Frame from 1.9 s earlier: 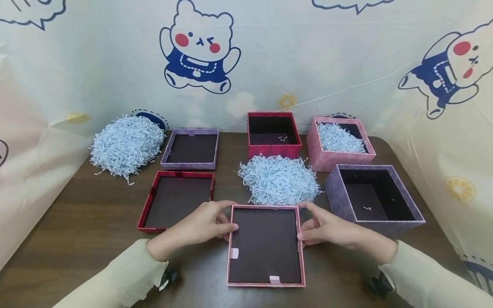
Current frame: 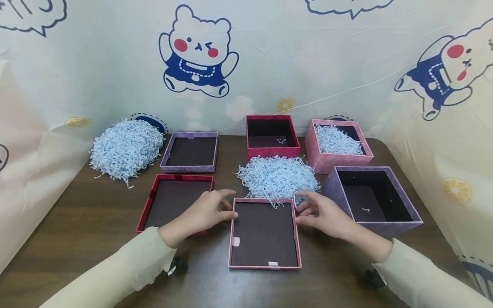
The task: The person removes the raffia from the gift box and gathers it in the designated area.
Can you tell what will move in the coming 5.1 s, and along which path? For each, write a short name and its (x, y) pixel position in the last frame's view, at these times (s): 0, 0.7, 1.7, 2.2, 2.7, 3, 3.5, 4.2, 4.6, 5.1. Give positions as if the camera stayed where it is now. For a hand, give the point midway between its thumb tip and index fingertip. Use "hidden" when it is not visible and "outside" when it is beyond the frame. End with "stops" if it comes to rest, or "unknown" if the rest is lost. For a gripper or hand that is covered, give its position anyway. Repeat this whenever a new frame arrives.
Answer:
pink box lid: (264, 234) (274, 233) stops
light blue raffia bunch: (337, 141) (337, 141) (337, 141) (337, 141) (337, 141) (337, 141) (344, 139) (347, 141) stops
left hand: (229, 205) (235, 172) (302, 128) (332, 134) (343, 134) (344, 136) (349, 139) (343, 149) stops
right hand: (289, 208) (319, 176) (364, 134) (359, 148) stops

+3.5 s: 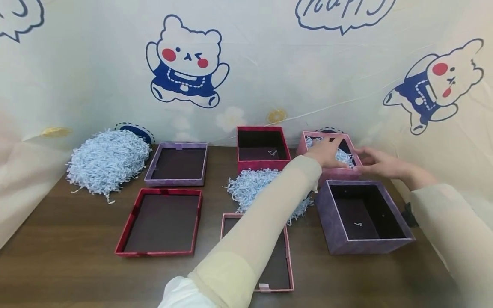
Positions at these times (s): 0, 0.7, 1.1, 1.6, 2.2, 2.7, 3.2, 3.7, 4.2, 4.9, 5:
light blue raffia bunch: (340, 157) (342, 158) (341, 158) (343, 157) (344, 152) (342, 149) (347, 146) (355, 144) (354, 139) (339, 125) (332, 122)
left hand: (340, 151) (334, 160) (335, 160) (335, 159) (334, 153) (330, 146) (337, 143) (341, 134) (339, 125) (322, 110) (317, 108)

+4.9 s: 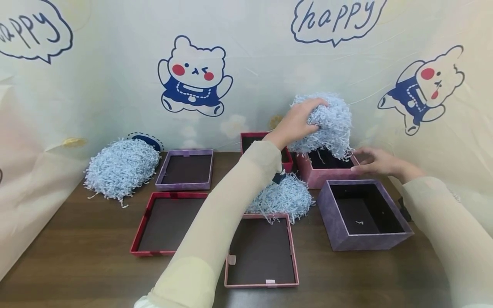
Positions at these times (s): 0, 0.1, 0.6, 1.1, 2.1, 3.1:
light blue raffia bunch: (324, 125) (319, 123) (300, 112) (275, 104) (175, 122) (80, 192)
left hand: (318, 115) (314, 113) (293, 103) (266, 97) (158, 117) (56, 184)

